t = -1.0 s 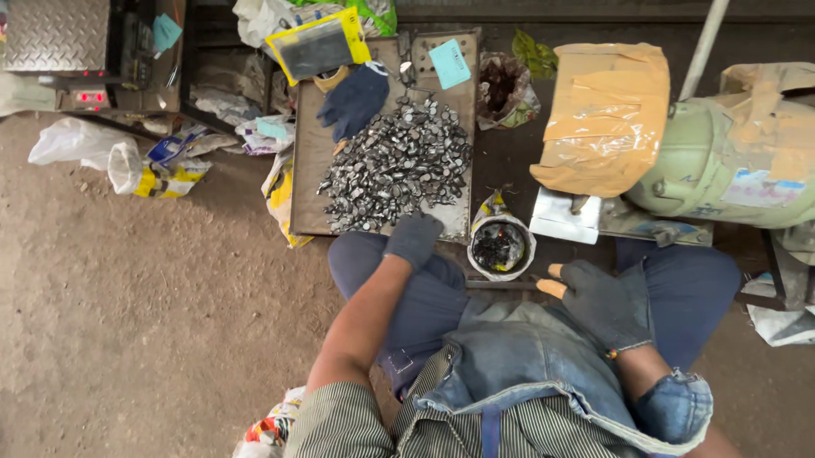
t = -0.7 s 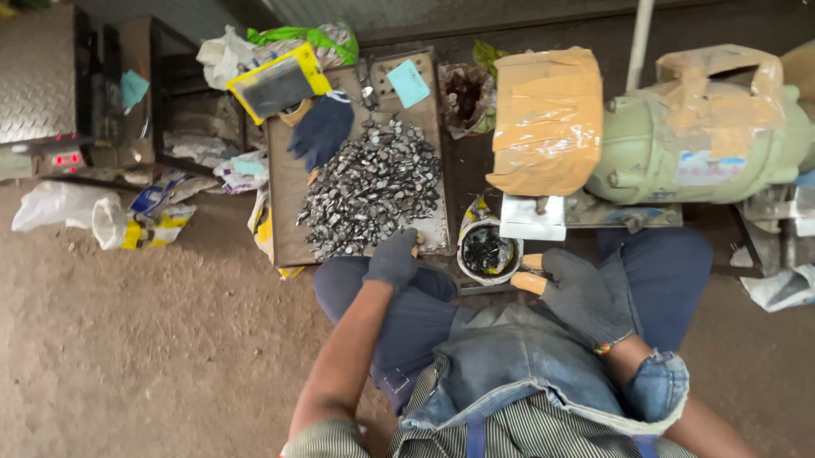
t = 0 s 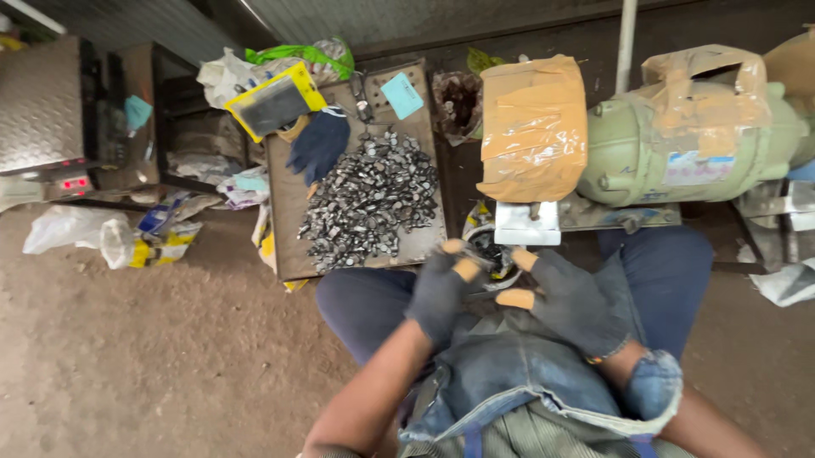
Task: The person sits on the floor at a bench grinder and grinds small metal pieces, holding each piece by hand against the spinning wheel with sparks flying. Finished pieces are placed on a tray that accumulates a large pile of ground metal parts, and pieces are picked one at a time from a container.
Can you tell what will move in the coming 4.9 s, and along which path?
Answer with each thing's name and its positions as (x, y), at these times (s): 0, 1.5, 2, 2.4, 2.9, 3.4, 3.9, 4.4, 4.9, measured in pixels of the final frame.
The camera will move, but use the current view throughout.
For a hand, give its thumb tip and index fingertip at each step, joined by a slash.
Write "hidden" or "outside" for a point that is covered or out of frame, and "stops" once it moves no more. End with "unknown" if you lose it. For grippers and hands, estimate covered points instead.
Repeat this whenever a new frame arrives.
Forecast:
small shiny metal piece: (466, 253) (529, 261) hidden hidden hidden hidden hidden hidden hidden
small shiny metal piece: hidden hidden hidden (533, 260) (533, 225) (549, 289) (528, 294) hidden hidden
left hand: (478, 257)/(479, 248) (516, 273)/(516, 257) (402, 234)/(396, 223) (521, 267)/(525, 247) (516, 231)/(516, 216) (514, 305)/(530, 293) (489, 307)/(497, 287) (407, 240)/(393, 230) (417, 235)/(404, 226)
right hand: (508, 304)/(514, 260) (531, 279)/(543, 262) (517, 290)/(525, 274) (541, 267)/(533, 258) (530, 238)/(538, 217) (538, 307)/(548, 283) (528, 318)/(544, 279) (547, 307)/(562, 274) (543, 319)/(558, 286)

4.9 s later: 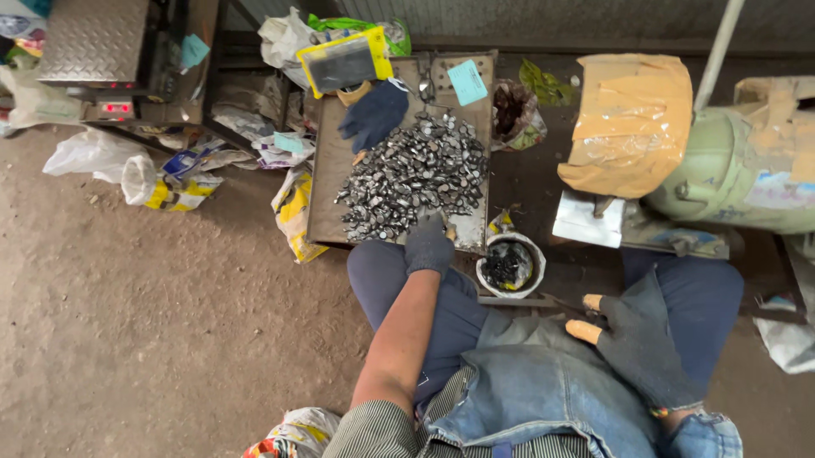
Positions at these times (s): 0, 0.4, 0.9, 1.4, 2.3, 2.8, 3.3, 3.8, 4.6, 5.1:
small shiny metal piece: hidden hidden (568, 295) (591, 222) hidden hidden hidden hidden hidden hidden
small shiny metal piece: hidden hidden hidden hidden hidden (561, 265) (583, 228) (584, 231) hidden hidden
left hand: (456, 224)/(443, 213) (472, 226)/(482, 210) (560, 299)/(571, 292) (573, 221)/(575, 205) (497, 261)/(505, 247) (535, 278)/(545, 252) (569, 233)/(564, 208) (567, 236)/(570, 221) (442, 223)/(441, 204) (465, 229)/(457, 215)
right hand: (573, 328)/(591, 300) (604, 312)/(621, 295) (570, 305)/(561, 305) (584, 237)/(601, 224) (562, 301)/(559, 286) (562, 284)/(581, 244) (591, 244)/(598, 233) (589, 246)/(595, 230) (558, 294)/(564, 282) (559, 288)/(564, 273)

